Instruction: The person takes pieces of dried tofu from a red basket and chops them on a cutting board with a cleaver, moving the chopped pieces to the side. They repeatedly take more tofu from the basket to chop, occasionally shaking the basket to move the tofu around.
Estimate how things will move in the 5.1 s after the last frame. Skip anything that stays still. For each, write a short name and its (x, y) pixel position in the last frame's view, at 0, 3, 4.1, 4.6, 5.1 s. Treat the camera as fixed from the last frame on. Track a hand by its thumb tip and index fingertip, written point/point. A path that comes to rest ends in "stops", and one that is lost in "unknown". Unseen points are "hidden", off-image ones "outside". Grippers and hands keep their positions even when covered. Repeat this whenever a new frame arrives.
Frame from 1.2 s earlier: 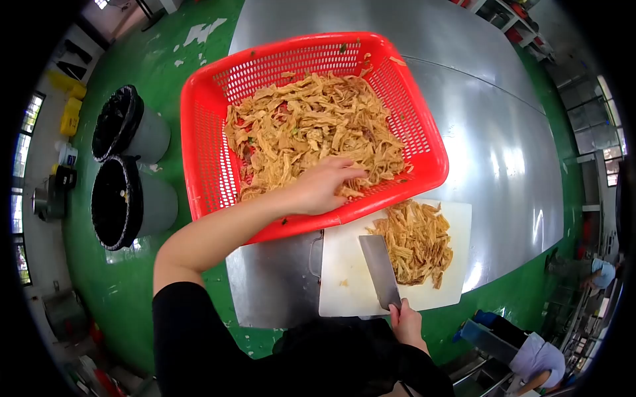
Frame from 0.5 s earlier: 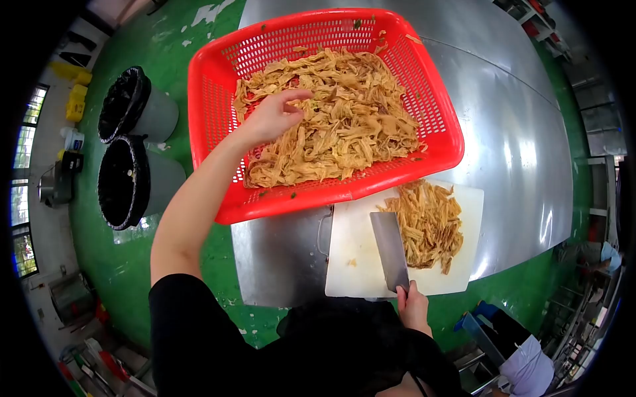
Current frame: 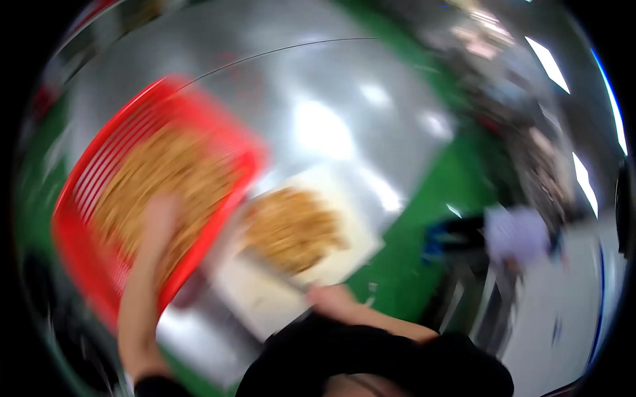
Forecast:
steel cleaver with black handle: (276, 271) hidden (271, 264) (268, 264) (253, 280)
left hand: (178, 209)/(177, 208) (139, 267)/(133, 254) (70, 249)/(73, 243) (110, 235)/(108, 221) (149, 244)/(130, 187)
right hand: (310, 296)/(316, 297) (613, 185)/(613, 184) (319, 272)/(329, 268) (312, 278)/(323, 275) (287, 302)/(293, 297)

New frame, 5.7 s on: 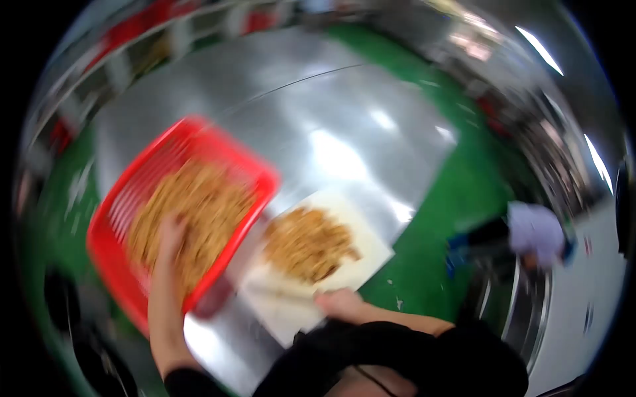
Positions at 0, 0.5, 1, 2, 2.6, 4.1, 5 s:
steel cleaver with black handle: (285, 293) (292, 281) (290, 278) (294, 273) stops
left hand: (186, 218)/(187, 216) (197, 200)/(196, 193) (169, 210)/(174, 208) (231, 179)/(233, 176) (173, 237)/(178, 234) (199, 242)/(205, 234) (153, 214)/(152, 203)
right hand: (320, 301)/(326, 304) (324, 297)/(332, 295) (322, 295)/(330, 293) (323, 291)/(332, 291) (324, 291)/(331, 289) stops

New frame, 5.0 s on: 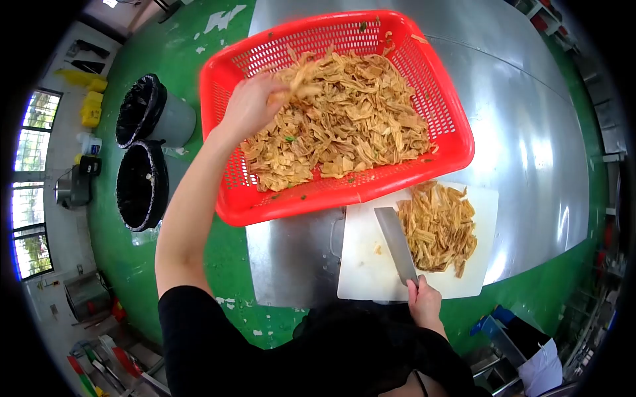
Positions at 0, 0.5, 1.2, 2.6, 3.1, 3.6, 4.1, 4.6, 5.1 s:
steel cleaver with black handle: (396, 246) (393, 248) (393, 247) (419, 253) (385, 237) (383, 264) (395, 252) stops
small bunch of dried tofu strips: hidden hidden hidden (384, 242) (374, 263) hidden hidden hidden hidden
thin dark tofu scrap: hidden hidden hidden hidden hidden hidden hidden (289, 175) (115, 206)
left hand: (279, 97)/(284, 84) (295, 149)/(293, 141) (297, 134)/(288, 123) (380, 258)/(378, 238) (367, 269)/(370, 263) (302, 191)/(295, 175) (317, 177)/(301, 173) (281, 187)/(284, 188) (147, 164)/(149, 163)
right hand: (409, 282)/(416, 286) (407, 285)/(414, 289) (409, 282)/(415, 285) (423, 297)/(428, 298) (401, 276)/(408, 275) (406, 295)/(414, 298) (408, 288)/(415, 290) stops

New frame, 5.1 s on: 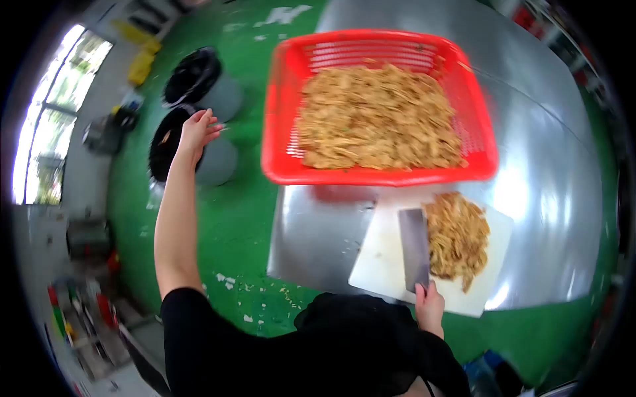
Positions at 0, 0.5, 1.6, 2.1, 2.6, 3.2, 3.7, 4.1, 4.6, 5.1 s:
steel cleaver with black handle: (414, 250) (414, 249) (418, 250) (418, 245) (418, 245) (418, 246) (416, 244) (401, 249) (408, 248) (408, 248)
left hand: (210, 109)/(209, 112) (415, 141)/(437, 129) (379, 78)/(383, 61) (403, 151)/(415, 143) (382, 142)/(385, 127) (413, 104)/(411, 95) (413, 132)/(427, 115) (283, 109)/(278, 99) (303, 114)/(290, 94) (407, 99)/(410, 102)
right hand: (418, 287)/(423, 288) (418, 285)/(424, 292) (420, 283)/(426, 288) (420, 281)/(425, 286) (421, 280)/(426, 286) (419, 282)/(425, 286) (419, 280)/(424, 287) (418, 276)/(427, 282) (481, 131)/(495, 135) (480, 134)/(490, 137)

